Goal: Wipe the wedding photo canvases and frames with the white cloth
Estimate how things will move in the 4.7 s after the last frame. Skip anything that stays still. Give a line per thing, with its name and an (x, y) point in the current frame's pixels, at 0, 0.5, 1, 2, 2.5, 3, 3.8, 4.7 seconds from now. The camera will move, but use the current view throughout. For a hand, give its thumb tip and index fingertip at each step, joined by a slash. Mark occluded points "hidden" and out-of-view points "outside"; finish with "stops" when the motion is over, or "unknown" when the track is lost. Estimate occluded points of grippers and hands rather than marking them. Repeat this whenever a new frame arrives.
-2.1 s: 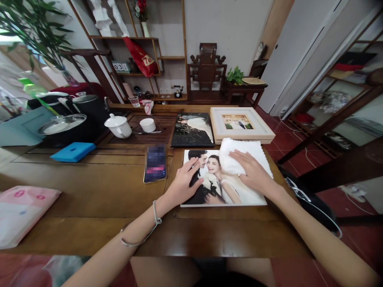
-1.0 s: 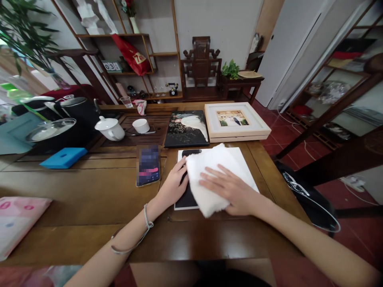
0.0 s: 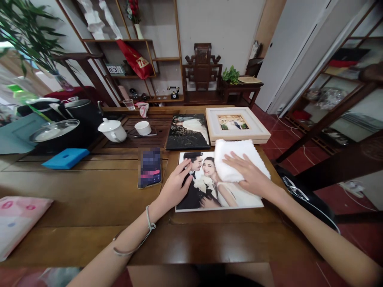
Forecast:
white cloth: (239, 161) (224, 185) (252, 182) (219, 191) (234, 173) (238, 166) (248, 183) (215, 158)
left hand: (191, 175)/(196, 164) (191, 176)/(196, 164) (191, 175)/(195, 164) (190, 176)/(196, 164) (191, 175)/(195, 162) (188, 173)/(194, 163) (199, 183)/(196, 164) (198, 183)/(202, 168)
right hand: (242, 182)/(221, 163) (233, 208)/(205, 188) (251, 203)/(229, 180) (229, 211)/(203, 194) (228, 192)/(216, 173) (226, 183)/(217, 163) (251, 201)/(226, 176) (212, 165)/(198, 157)

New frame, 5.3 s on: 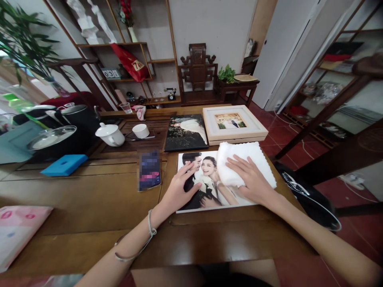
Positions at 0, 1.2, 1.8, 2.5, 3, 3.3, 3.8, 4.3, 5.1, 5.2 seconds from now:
white cloth: (244, 166) (237, 159) (228, 165) (230, 166) (250, 200) (237, 163) (235, 199) (223, 179) (213, 216) (220, 210)
left hand: (199, 183)/(201, 167) (191, 176)/(197, 165) (190, 175)/(196, 166) (190, 175)/(196, 166) (191, 175)/(197, 165) (191, 176)/(197, 166) (190, 175)/(197, 165) (191, 175)/(197, 165) (189, 173)/(197, 166) (192, 176)/(197, 165)
right hand: (240, 185)/(223, 166) (234, 178)/(220, 161) (230, 186)/(211, 171) (231, 187)/(214, 171) (262, 222)/(230, 202) (245, 179)/(222, 165) (247, 224)/(212, 198) (215, 202)/(202, 176) (204, 237)/(189, 202) (218, 234)/(198, 201)

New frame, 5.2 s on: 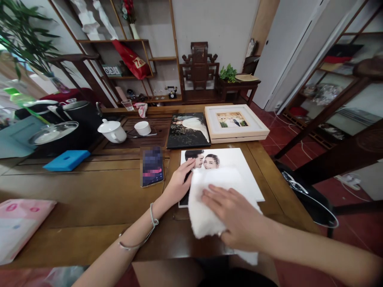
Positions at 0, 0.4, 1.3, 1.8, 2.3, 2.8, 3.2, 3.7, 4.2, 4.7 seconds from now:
white cloth: (223, 206) (231, 158) (228, 160) (227, 162) (223, 208) (242, 158) (232, 186) (237, 157) (240, 176) (246, 200)
left hand: (195, 172)/(199, 162) (202, 180)/(202, 163) (195, 169)/(201, 162) stops
right hand: (221, 228)/(201, 197) (230, 163)/(222, 161) (223, 181)/(211, 161) (227, 180)/(211, 165) (219, 231)/(199, 198) (238, 172)/(226, 156) (233, 201)/(211, 185) (235, 173)/(221, 155) (244, 195)/(221, 174) (259, 221)/(225, 197)

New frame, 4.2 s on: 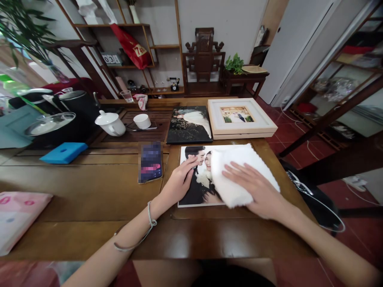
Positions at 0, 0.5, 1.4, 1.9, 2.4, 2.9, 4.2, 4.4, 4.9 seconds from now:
white cloth: (242, 176) (248, 202) (239, 190) (242, 176) (231, 157) (221, 197) (219, 217) (234, 185) (204, 151)
right hand: (246, 196)/(222, 174) (262, 225)/(225, 199) (248, 211)/(220, 191) (246, 200)/(221, 178) (230, 176)/(213, 157) (225, 225)/(199, 193) (208, 247)/(192, 206) (234, 205)/(212, 178) (193, 151)/(194, 154)

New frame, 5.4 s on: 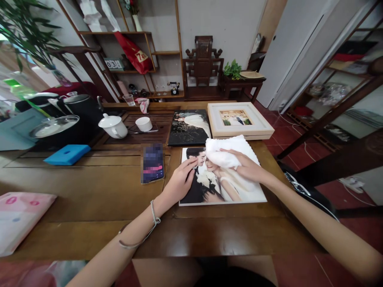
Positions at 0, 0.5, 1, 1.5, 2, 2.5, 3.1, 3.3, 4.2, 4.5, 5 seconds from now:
white cloth: (231, 155) (228, 224) (225, 162) (230, 163) (228, 199) (253, 163) (219, 162) (239, 153) (240, 159) (249, 197) (232, 165)
right hand: (227, 165)/(217, 152) (241, 257)/(201, 222) (224, 180)/(206, 161) (231, 181)/(212, 165) (239, 223)/(206, 198) (255, 181)/(235, 160) (224, 183)/(204, 165) (238, 169)/(221, 151) (244, 179)/(223, 159) (257, 223)/(224, 194) (231, 188)/(211, 165)

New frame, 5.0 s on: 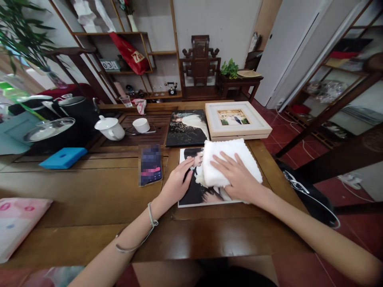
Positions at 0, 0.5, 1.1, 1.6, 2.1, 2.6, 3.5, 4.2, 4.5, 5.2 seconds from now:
white cloth: (230, 165) (235, 164) (229, 216) (212, 153) (225, 149) (223, 209) (223, 185) (217, 189) (232, 159) (220, 182)
left hand: (192, 171)/(198, 161) (192, 171)/(198, 161) (196, 176)/(201, 161) (202, 181)/(203, 164) (201, 182)/(204, 164) (191, 172)/(200, 161) stops
right hand: (230, 188)/(210, 166) (230, 181)/(214, 159) (225, 236)/(204, 201) (200, 155)/(197, 160) (222, 158)/(212, 150) (234, 239)/(199, 208) (231, 198)/(203, 186) (218, 212)/(193, 187) (226, 174)/(212, 154) (225, 206)/(198, 179)

